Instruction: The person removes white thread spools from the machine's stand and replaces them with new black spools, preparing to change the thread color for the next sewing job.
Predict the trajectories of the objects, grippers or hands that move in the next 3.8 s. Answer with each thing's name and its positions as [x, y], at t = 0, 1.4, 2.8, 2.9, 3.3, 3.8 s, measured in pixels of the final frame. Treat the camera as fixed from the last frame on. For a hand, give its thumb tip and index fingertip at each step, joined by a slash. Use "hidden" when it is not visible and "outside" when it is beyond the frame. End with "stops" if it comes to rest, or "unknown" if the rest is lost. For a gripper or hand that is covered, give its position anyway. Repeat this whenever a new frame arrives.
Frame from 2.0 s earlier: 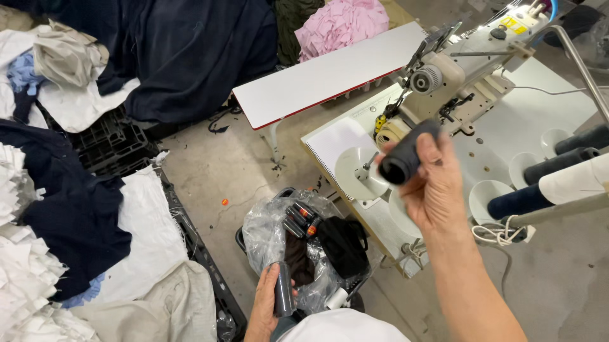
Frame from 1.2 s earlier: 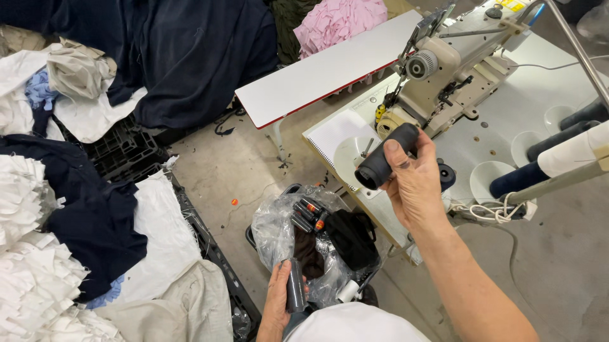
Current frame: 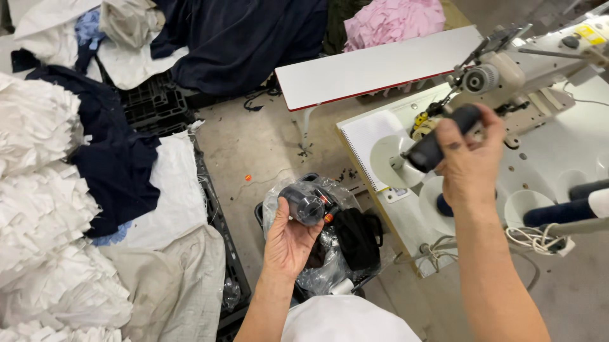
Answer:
slim dark gray thread spool: [443, 138] [443, 155] [408, 149] stops
full black thread spool: [302, 204] [325, 213] [325, 217] [328, 215] [330, 220] [310, 284]
clear plastic spool wrapper: [302, 204] [325, 213] [325, 217] [328, 215] [330, 220] [310, 284]
left hand: [284, 205]/[300, 199] [343, 235]/[319, 203] [321, 222]/[302, 195] [325, 220]/[303, 194] [325, 228]/[308, 213] [309, 295]/[303, 274]
right hand: [442, 129]/[475, 115] [449, 141]/[472, 131] [394, 158]/[421, 132] [396, 158]/[424, 134] [409, 168]/[439, 146] [336, 291]/[332, 276]

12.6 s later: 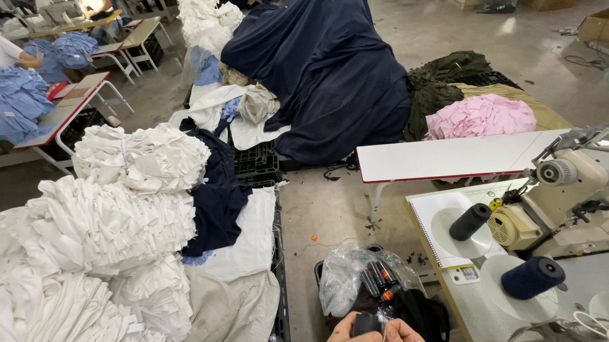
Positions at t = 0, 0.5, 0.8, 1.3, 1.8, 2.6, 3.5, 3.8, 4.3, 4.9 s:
full black thread spool: hidden [365, 330] [362, 329] [356, 333] [351, 329] [383, 333] [416, 313] [406, 336] [398, 337] [379, 335]
clear plastic spool wrapper: hidden [386, 337] [386, 341] outside outside outside outside outside outside [357, 317]

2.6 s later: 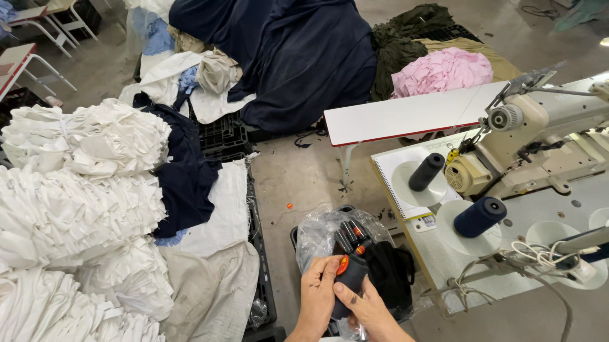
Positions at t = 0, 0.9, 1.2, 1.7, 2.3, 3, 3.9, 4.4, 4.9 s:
full black thread spool: [348, 283] [376, 261] [368, 283] [363, 285] [345, 286] [347, 284] [392, 328] outside [354, 265]
clear plastic spool wrapper: [352, 327] [347, 302] [314, 307] [340, 297] [324, 272] hidden hidden hidden hidden
left hand: [336, 265]/[346, 264] [342, 287]/[345, 291] [319, 293]/[333, 288] [352, 279]/[357, 283] [331, 265]/[333, 252] [295, 295]/[303, 274] outside outside [272, 281]/[270, 278]
right hand: [339, 289]/[342, 272] [369, 266]/[366, 253] [370, 268]/[361, 257] [353, 284]/[358, 261] [339, 298]/[335, 277] [339, 281]/[341, 262] unknown

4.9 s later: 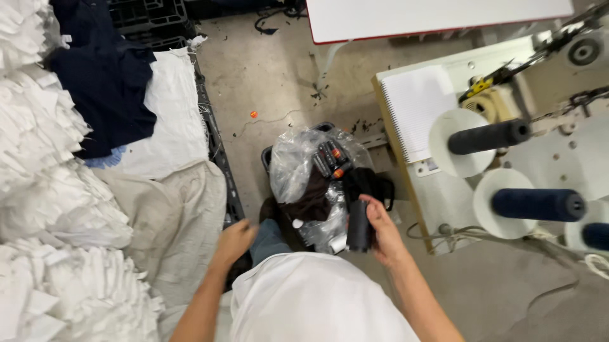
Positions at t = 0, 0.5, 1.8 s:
full black thread spool: [359, 225] [297, 174] [285, 146]
left hand: [259, 235]/[254, 228] [290, 178]/[306, 153] [299, 160]/[296, 136]
right hand: [369, 211]/[361, 204] [323, 181]/[327, 175] [308, 168]/[313, 169]

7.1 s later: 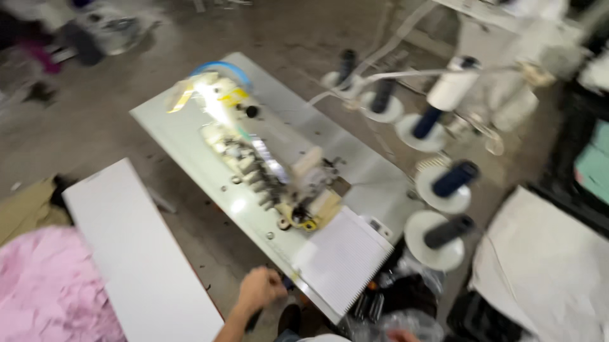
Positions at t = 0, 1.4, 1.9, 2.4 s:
full black thread spool: hidden [423, 254] [393, 256] [392, 260]
thread snips: hidden [463, 341] [473, 302] [442, 242]
left hand: [281, 295]/[279, 293] [487, 244]/[474, 254] [441, 228]/[433, 240] [438, 229]/[432, 244]
right hand: outside/[383, 334] [466, 337]/[452, 329] [458, 316]/[461, 304] [434, 255]/[444, 254]

